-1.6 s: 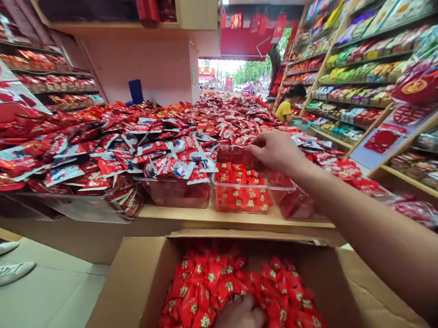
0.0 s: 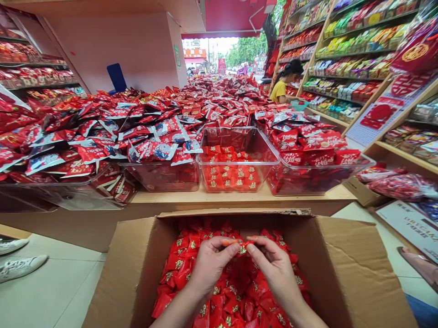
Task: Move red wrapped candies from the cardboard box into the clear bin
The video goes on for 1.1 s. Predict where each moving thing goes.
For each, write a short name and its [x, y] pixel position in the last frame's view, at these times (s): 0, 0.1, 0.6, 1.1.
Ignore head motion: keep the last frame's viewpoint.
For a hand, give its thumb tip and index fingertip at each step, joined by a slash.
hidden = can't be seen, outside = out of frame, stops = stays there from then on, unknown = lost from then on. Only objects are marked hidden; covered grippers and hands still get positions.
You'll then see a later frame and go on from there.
right hand: [250, 248]/[248, 243] [249, 248]/[248, 244] [246, 250]/[250, 252] [247, 258]/[238, 257]

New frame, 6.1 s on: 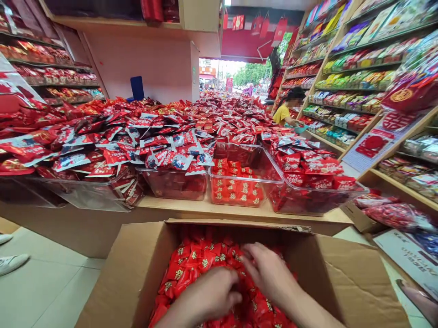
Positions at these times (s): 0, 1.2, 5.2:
left hand: [239, 301]/[243, 303] [236, 248]/[239, 243] unknown
right hand: [246, 262]/[241, 259] [243, 256]/[240, 254] [236, 164]/[237, 162]

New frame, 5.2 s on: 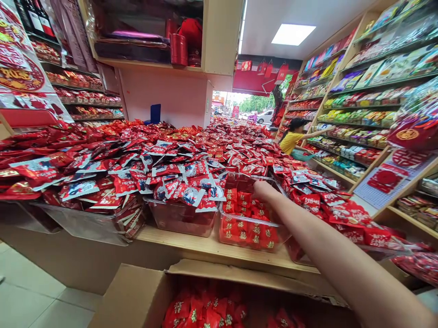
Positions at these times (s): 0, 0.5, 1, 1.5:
red wrapped candy with gold character: hidden hidden [254, 320] outside
right hand: [249, 194]/[250, 192] [257, 186]/[260, 186] outside [273, 321]/outside

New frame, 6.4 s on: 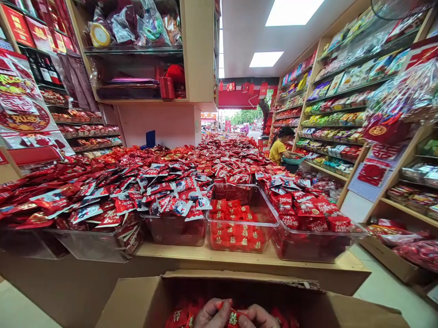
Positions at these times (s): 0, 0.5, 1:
red wrapped candy with gold character: hidden [237, 309] outside

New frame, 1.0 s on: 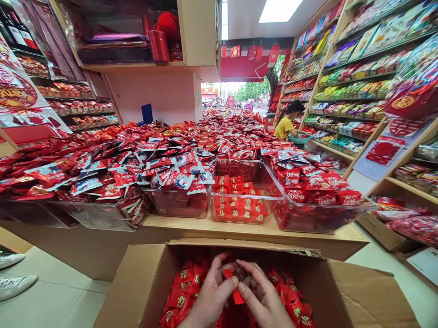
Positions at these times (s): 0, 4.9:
right hand: [240, 286]/[234, 265] [244, 179]/[246, 176]

